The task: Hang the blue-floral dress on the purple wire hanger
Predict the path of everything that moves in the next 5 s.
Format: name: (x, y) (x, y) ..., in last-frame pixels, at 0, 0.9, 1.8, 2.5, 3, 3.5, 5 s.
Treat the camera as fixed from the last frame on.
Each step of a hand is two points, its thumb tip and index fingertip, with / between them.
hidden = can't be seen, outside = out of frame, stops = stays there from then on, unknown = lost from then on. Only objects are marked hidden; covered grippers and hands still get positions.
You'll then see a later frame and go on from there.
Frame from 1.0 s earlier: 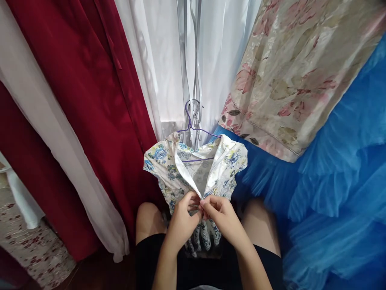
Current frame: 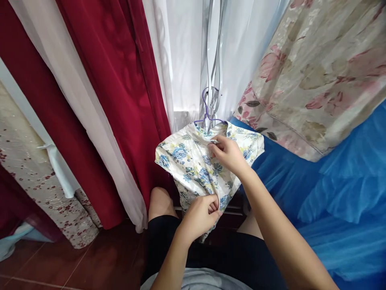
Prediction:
blue-floral dress: (204, 173) (208, 178) (203, 191) (220, 223) (249, 239) (246, 204) (207, 186)
left hand: (220, 211)/(219, 212) (212, 139)/(212, 141) unknown
right hand: (209, 146)/(209, 147) (215, 140)/(215, 147) (229, 179)/(229, 185) (226, 185)/(213, 185) (263, 253)/(247, 233) (276, 153)/(281, 158) (252, 131)/(255, 140)

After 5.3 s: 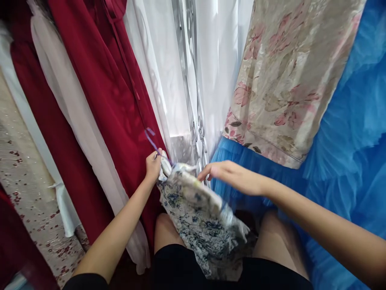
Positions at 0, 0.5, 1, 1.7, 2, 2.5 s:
blue-floral dress: (198, 217) (164, 241) (220, 198) (208, 203) (208, 202) (215, 200)
purple wire hanger: (159, 153) (158, 180) (220, 133) (207, 148) stops
left hand: (163, 149)/(159, 160) (201, 155)/(199, 167) (175, 191)/(186, 189) (204, 230)/(202, 214) (207, 231)/(206, 217) (207, 217)/(203, 212)
right hand: (211, 165)/(203, 175) (219, 172)/(215, 180) unknown

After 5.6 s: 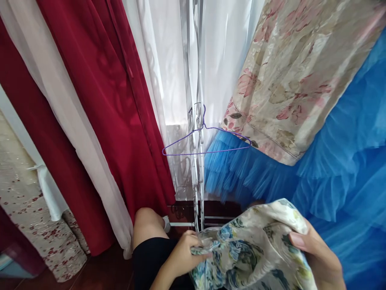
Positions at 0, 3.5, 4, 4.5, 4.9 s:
blue-floral dress: (253, 251) hidden hidden (191, 197) (186, 194)
purple wire hanger: (206, 138) hidden hidden (193, 138) (193, 138)
right hand: (276, 228)/(268, 219) (241, 231)/(227, 234) (247, 226)/(236, 234) (217, 208)/(213, 212) (192, 200)/(192, 209)

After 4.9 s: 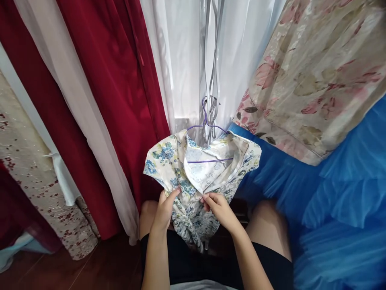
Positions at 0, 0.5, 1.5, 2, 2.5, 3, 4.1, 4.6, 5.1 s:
blue-floral dress: (196, 189) (207, 189) (209, 181) (210, 187) (211, 181) (206, 179) (218, 183) (219, 189) (220, 224)
left hand: (179, 187)/(176, 183) (189, 186)/(189, 184) (214, 197)/(213, 202) (216, 210)/(217, 210) (211, 206)/(213, 206) (210, 196)/(213, 193) unknown
right hand: (202, 196)/(201, 205) (216, 199)/(215, 204) (218, 203)/(216, 202) (217, 202)/(220, 210) (211, 190)/(212, 200) (210, 145)/(211, 150) (224, 185)/(222, 190) (233, 193)/(235, 199) (225, 197)/(210, 201)

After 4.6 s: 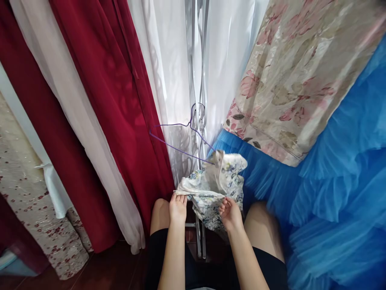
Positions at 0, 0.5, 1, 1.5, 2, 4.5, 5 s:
blue-floral dress: (212, 192) (211, 224) (226, 225) (189, 192) (183, 185) hidden (196, 180)
purple wire hanger: (186, 139) (186, 139) (186, 139) (197, 141) (194, 144) hidden (231, 146)
left hand: (178, 190)/(178, 189) (210, 187)/(215, 189) (192, 224)/(187, 224) (157, 155)/(156, 157) (157, 155)/(152, 158) unknown
right hand: (225, 194)/(227, 201) (215, 198)/(203, 202) (235, 205)/(233, 204) (213, 162)/(206, 160) (211, 167)/(207, 169) (191, 262)/(164, 209) (229, 183)/(235, 154)

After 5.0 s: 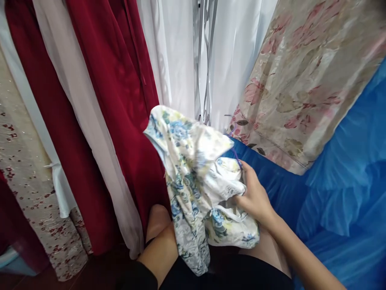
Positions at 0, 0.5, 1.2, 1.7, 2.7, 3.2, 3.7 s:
blue-floral dress: (199, 185) (207, 182) (203, 194) (210, 196) (211, 196) (204, 191) (215, 202)
purple wire hanger: (235, 153) (213, 132) (212, 140) stops
right hand: (232, 190)/(239, 160) (241, 166)/(236, 140) (209, 199)/(209, 209) (216, 211)/(217, 221) (217, 159)/(217, 163) (213, 178)/(217, 184) (229, 198)/(227, 203)

